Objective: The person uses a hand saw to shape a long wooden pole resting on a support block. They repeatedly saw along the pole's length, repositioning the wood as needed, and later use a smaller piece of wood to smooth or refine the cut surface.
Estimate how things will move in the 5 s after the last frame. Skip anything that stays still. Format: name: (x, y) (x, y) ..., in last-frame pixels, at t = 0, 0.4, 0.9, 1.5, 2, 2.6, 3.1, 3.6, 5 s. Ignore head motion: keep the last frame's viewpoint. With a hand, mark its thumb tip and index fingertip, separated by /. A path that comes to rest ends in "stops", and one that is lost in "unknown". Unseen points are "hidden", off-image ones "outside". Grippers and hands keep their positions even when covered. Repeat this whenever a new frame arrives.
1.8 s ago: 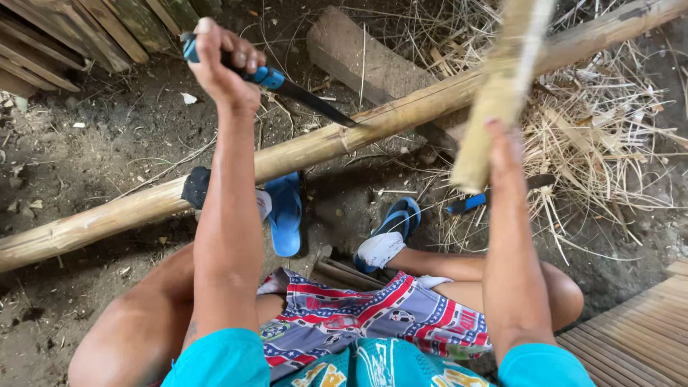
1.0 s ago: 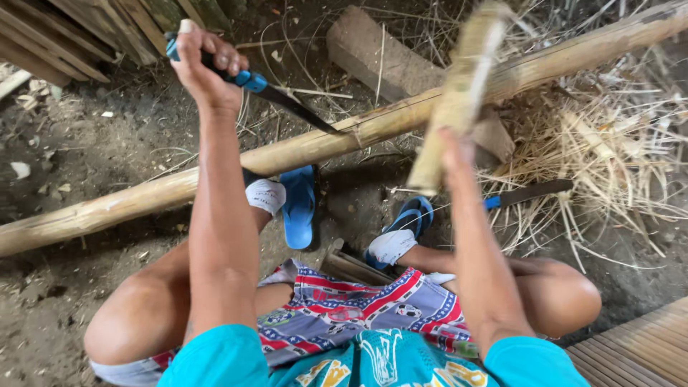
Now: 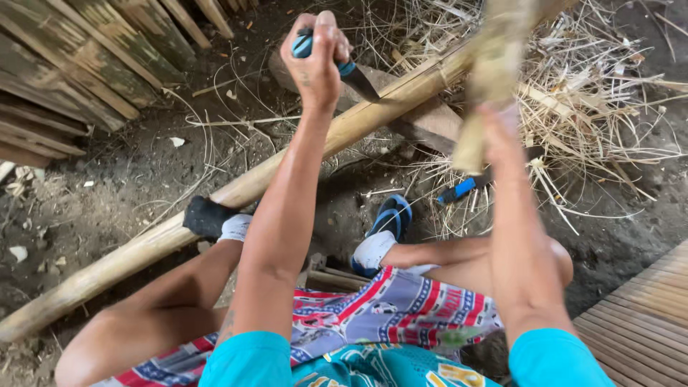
curved knife with blue and black handle: (348, 71) (331, 68) (251, 86) (209, 97) (222, 95) (196, 108) (204, 128) (399, 89) (242, 109)
short bamboo club: (495, 70) (371, 131) (487, 66) (479, 61) (349, 111) (309, 132) (263, 176) (350, 112) (309, 156)
long bamboo pole: (296, 159) (296, 159) (296, 159) (296, 159) (296, 159) (296, 159) (296, 159) (417, 89) (390, 96)
left hand: (326, 24)/(331, 40) outside/(335, 16) (203, 40)/(205, 53) (153, 47)/(158, 64) (184, 34)/(189, 55) (154, 50)/(157, 63) (192, 68)/(198, 78) (425, 74)/(413, 78) (222, 58)/(227, 71)
right hand: (473, 103)/(485, 84) (374, 155)/(380, 132) (437, 102)/(438, 99) (455, 86)/(456, 85) (356, 142)/(362, 139) (317, 164)/(327, 162) (267, 203)/(279, 196) (359, 163)/(382, 136) (312, 181)/(323, 166)

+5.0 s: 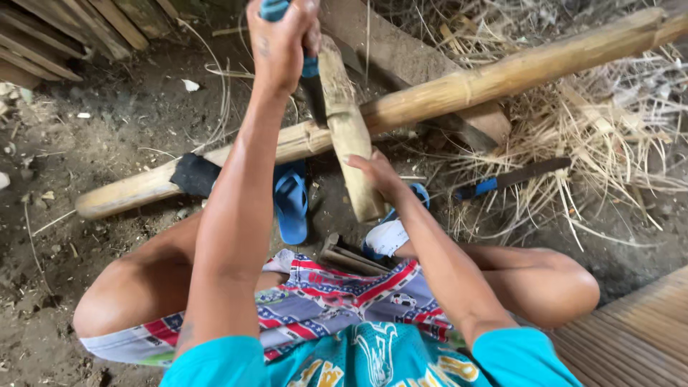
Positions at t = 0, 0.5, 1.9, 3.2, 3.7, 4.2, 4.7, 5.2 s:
curved knife with blue and black handle: (308, 69) (239, 68) (461, 74) (281, 50) (225, 54) (207, 78) (193, 74) (145, 102)
short bamboo club: (347, 129) (438, 78) (441, 52) (536, 61) (445, 70) (304, 120) (283, 121) (389, 30)
long bamboo pole: (462, 90) (462, 90) (530, 77) (435, 86) stops
left hand: (301, 5)/(302, 22) (181, 13)/(192, 35) (483, 56)/(472, 60) outside/(243, 15) outside/(190, 9) (166, 10)/(185, 38) (130, 20)/(149, 41) (57, 68)/(88, 84)
right hand: (347, 157)/(358, 143) (388, 124)/(398, 116) (419, 143)/(463, 114) (488, 99)/(486, 99) (443, 105)/(437, 108) (320, 145)/(324, 145) (306, 139)/(313, 136) (360, 84)/(365, 83)

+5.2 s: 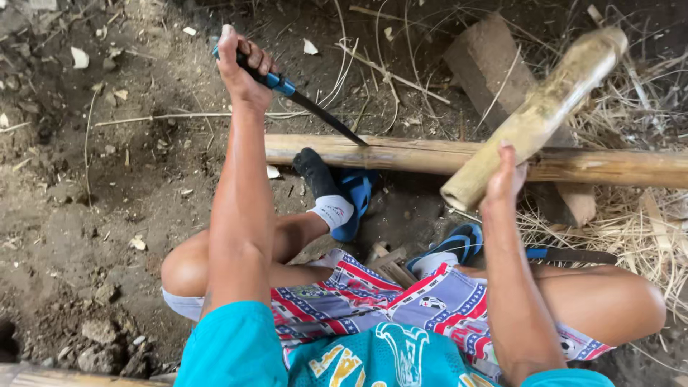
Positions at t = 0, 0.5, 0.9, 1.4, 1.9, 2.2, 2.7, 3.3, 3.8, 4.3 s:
curved knife with blue and black handle: (290, 91) (259, 88) (273, 86) (316, 92) (547, 176) (669, 221) (660, 286) (573, 255) (589, 252) (589, 252)
short bamboo club: (537, 116) (400, 110) (317, 131) (301, 140) (473, 184) (558, 219) (603, 276) (571, 269) (579, 269) (579, 269)
long bamboo pole: (537, 164) (537, 164) (537, 164) (537, 164) (538, 165) (514, 157) (514, 157) (514, 157) (527, 156) (525, 169)
left hand: (229, 31)/(243, 52) (209, 25)/(220, 44) (263, 23)/(264, 41) (400, 99)/(390, 87) (519, 182)/(541, 177) (574, 252)/(616, 268) (560, 290)/(578, 306) (501, 253)/(504, 266) (566, 208)/(605, 201) (541, 201)/(575, 160)
right hand: (476, 146)/(476, 143) (397, 151)/(392, 151) (319, 160)/(318, 170) (318, 170)/(313, 162) (455, 199)/(451, 193) (512, 237)/(516, 232) (558, 270)/(557, 268) (526, 265)/(544, 281) (592, 207)/(600, 207) (579, 179)/(587, 187)

